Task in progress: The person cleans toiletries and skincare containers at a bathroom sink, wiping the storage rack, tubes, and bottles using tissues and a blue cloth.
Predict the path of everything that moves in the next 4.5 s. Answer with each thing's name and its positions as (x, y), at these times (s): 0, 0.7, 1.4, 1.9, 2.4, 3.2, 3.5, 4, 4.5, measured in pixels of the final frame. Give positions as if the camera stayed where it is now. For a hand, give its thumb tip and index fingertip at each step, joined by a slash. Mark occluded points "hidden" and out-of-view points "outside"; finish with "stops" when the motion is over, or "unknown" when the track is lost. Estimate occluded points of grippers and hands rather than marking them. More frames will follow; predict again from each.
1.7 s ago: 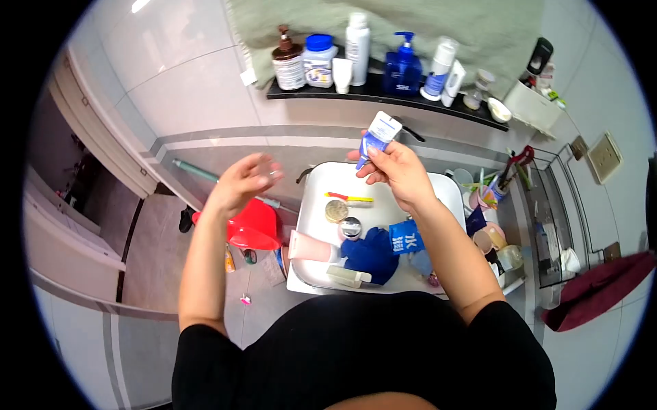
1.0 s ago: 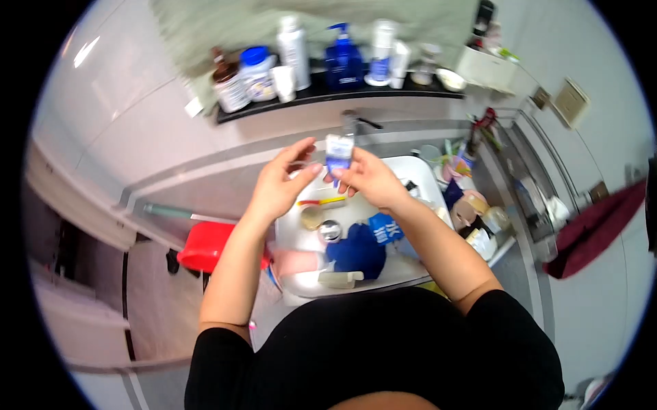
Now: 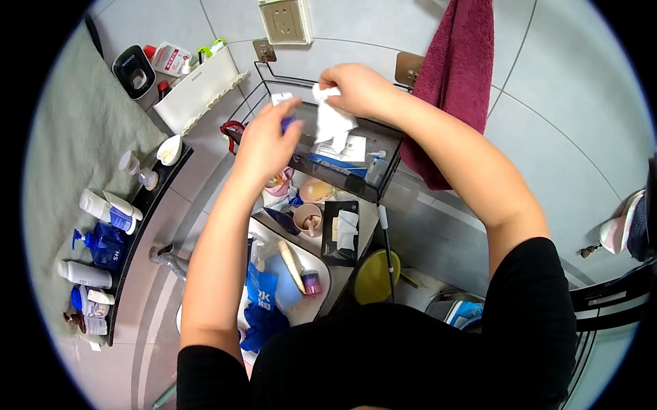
white tissue: (332, 119) (266, 134) (272, 168) (259, 222) (212, 342) outside outside outside outside
blue and clear plastic package: (344, 157) (337, 161) (339, 162) (336, 141) (283, 90) outside outside outside outside
left hand: (300, 122)/(293, 100) (257, 132)/(251, 127) (257, 165)/(251, 158) (254, 210)/(249, 202) (214, 292)/(205, 274) outside outside outside outside
right hand: (329, 100)/(325, 89) (362, 160)/(318, 141) (360, 157)/(315, 142) (333, 133)/(318, 125) (269, 81)/(257, 64) outside/(171, 406) outside outside outside

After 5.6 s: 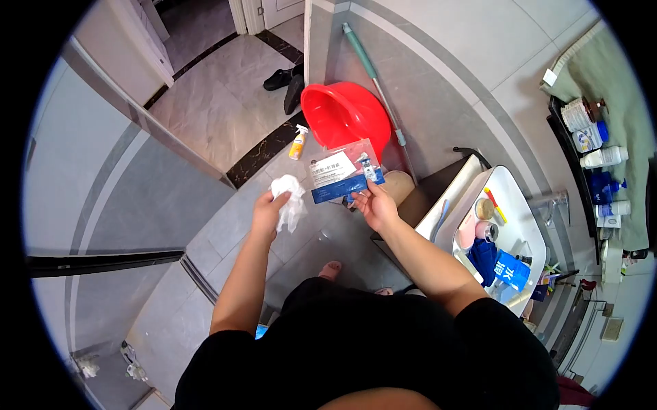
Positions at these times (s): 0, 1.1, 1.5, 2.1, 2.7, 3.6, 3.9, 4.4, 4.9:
small blue and white sachet: hidden hidden (546, 252) (560, 362) (560, 365) (575, 353) (593, 339) (591, 284) (571, 258)
white tissue: (289, 200) (401, 179) (571, 296) (542, 387) (540, 387) (545, 371) (539, 383) (558, 359) (533, 282)
blue and clear plastic package: (345, 172) (295, 216) stops
clear plastic container: (542, 374) (542, 374) (542, 374) (545, 372) (550, 367) (554, 352) (571, 345) (564, 298) (416, 168)
left hand: (289, 194)/(291, 191) (396, 174)/(396, 163) (548, 257)/(551, 249) (551, 369)/(558, 369) (552, 372)/(560, 372) (565, 356)/(568, 350) (584, 345)/(586, 339) (583, 296)/(581, 290) (418, 166)/(409, 168)
right hand: (369, 179)/(364, 181) (418, 175)/(415, 166) (575, 298)/(581, 293) (538, 391)/(543, 389) (544, 388)/(545, 387) (542, 376)/(550, 373) (536, 388)/(545, 386) (565, 353)/(570, 352) (541, 278)/(542, 264)

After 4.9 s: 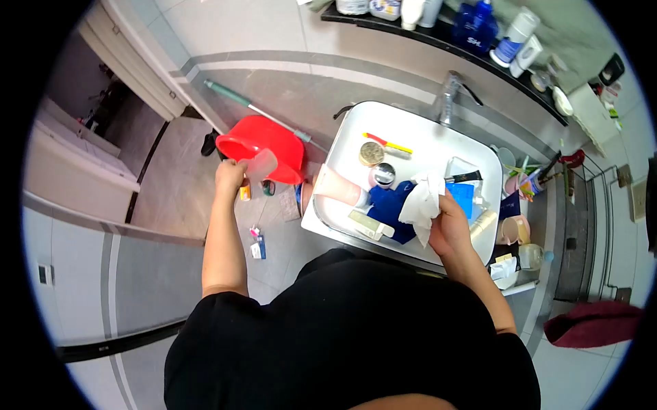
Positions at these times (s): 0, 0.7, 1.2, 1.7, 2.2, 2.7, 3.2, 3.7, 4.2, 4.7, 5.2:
small blue and white sachet: (471, 141) (349, 133) (582, 213) (607, 206) (608, 204) (470, 142) (249, 169) (378, 158) (527, 160) (594, 152) (596, 159)
white tissue: (422, 205) (457, 209) (592, 274) (572, 256) (629, 260) (585, 219) (382, 204) (421, 206) (624, 233) (579, 177) (581, 196)
clear bottle with black cap: hidden hidden hidden hidden (619, 229) (500, 156) (271, 163) (271, 176) hidden hidden hidden
left hand: (244, 166)/(243, 170) (362, 144)/(365, 134) (580, 236)/(583, 229) (599, 224)/(603, 217) (608, 230)/(615, 214) (492, 159)/(491, 144) (265, 171)/(262, 158) (277, 174)/(264, 162) (528, 179)/(536, 166) (590, 168)/(600, 160) (573, 178)/(572, 182)
right hand: (431, 194)/(426, 175) (464, 204)/(464, 183) (596, 279)/(603, 266) (572, 240)/(574, 239) (626, 250)/(637, 238) (588, 201)/(600, 182) (383, 168)/(374, 165) (437, 177)/(423, 172) (628, 232)/(638, 226) (582, 187)/(586, 165) (589, 196)/(587, 189)

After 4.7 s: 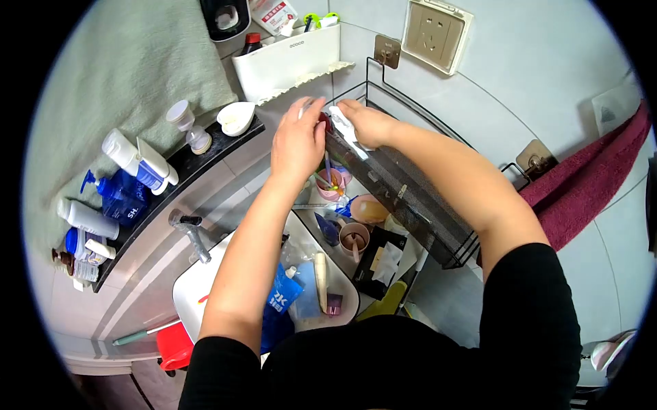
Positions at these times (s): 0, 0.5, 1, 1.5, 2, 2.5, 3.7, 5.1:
small blue and white sachet: (306, 109) (319, 106) (331, 105) (343, 103) (385, 117) (440, 140) (465, 256) (343, 228)
white tissue: (344, 126) (366, 138) (363, 141) (386, 171) (438, 211) (469, 249) (489, 304) (384, 126)
small dark red bottle: hidden hidden (362, 131) (361, 119) (380, 135) hidden hidden hidden
left hand: (322, 126)/(323, 101) (335, 143)/(342, 142) (350, 132)/(357, 122) (356, 128)/(352, 115) (365, 141)/(362, 134) (437, 171)/(447, 151) (462, 283)/(455, 278) (354, 229)/(358, 221)
right hand: (358, 128)/(339, 106) (374, 127)/(365, 122) (376, 134)/(359, 129) (400, 199)/(384, 188) (441, 251)/(427, 237) (463, 241)/(457, 233) (489, 310)/(488, 302) (388, 135)/(388, 122)

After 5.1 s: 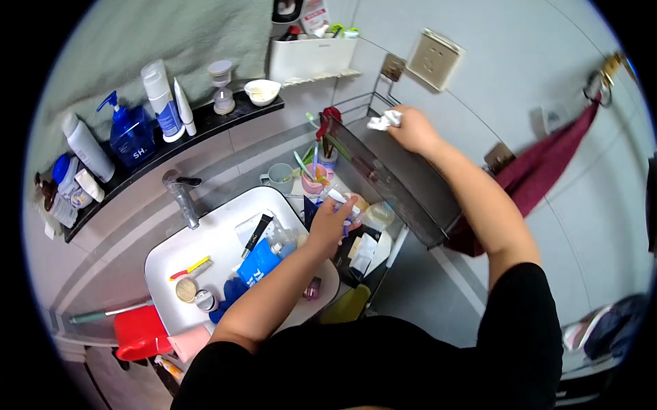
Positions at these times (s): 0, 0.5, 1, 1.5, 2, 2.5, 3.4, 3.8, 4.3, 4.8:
small blue and white sachet: (340, 201) (352, 180) (356, 185) (349, 179) (349, 178) (372, 209) (181, 317) (125, 392) (120, 393) (116, 394)
white tissue: (385, 121) (378, 156) (429, 165) (394, 173) (432, 199) (429, 182) (303, 229) (165, 291) (153, 326) (175, 329)
left hand: (350, 201)/(353, 198) (355, 172)/(357, 172) (360, 179)/(359, 177) (356, 176)/(354, 172) (357, 175)/(356, 172) (382, 216)/(381, 211) (189, 317)/(190, 304) (126, 394)/(129, 385) outside/(137, 409) (123, 403)/(128, 400)
right hand: (388, 128)/(388, 119) (392, 164)/(377, 159) (431, 174)/(426, 164) (397, 182)/(388, 172) (428, 210)/(426, 199) (425, 196)/(422, 184) (223, 306)/(225, 300) (122, 389)/(117, 382) (124, 399)/(125, 399) (147, 392)/(133, 380)

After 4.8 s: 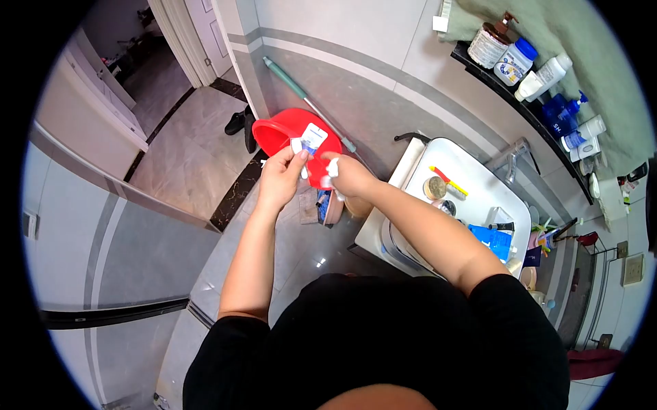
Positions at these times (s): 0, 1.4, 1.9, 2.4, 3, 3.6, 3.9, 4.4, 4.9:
small blue and white sachet: (311, 139) (368, 128) (381, 142) (352, 158) (251, 143) (375, 160) (462, 195) (477, 219) hidden
white tissue: (332, 175) (283, 206) stops
dark blue cloth: (458, 239) (458, 239) (458, 239) (458, 239) (458, 239) (458, 239) (458, 239) (458, 239) (457, 254)
left hand: (306, 153)/(311, 159) (282, 172)/(275, 169) (364, 141)/(361, 143) (341, 148)/(338, 137) (243, 135)/(245, 135) (376, 158)/(381, 153) (459, 200)/(458, 199) (475, 227)/(475, 222) (468, 251)/(463, 236)
right hand: (325, 182)/(325, 159) (385, 123)/(377, 126) (395, 135)/(387, 138) (361, 147)/(356, 149) (298, 201)/(315, 199) (373, 174)/(371, 174) (452, 243)/(450, 236) (481, 281)/(480, 277) (488, 280)/(487, 274)

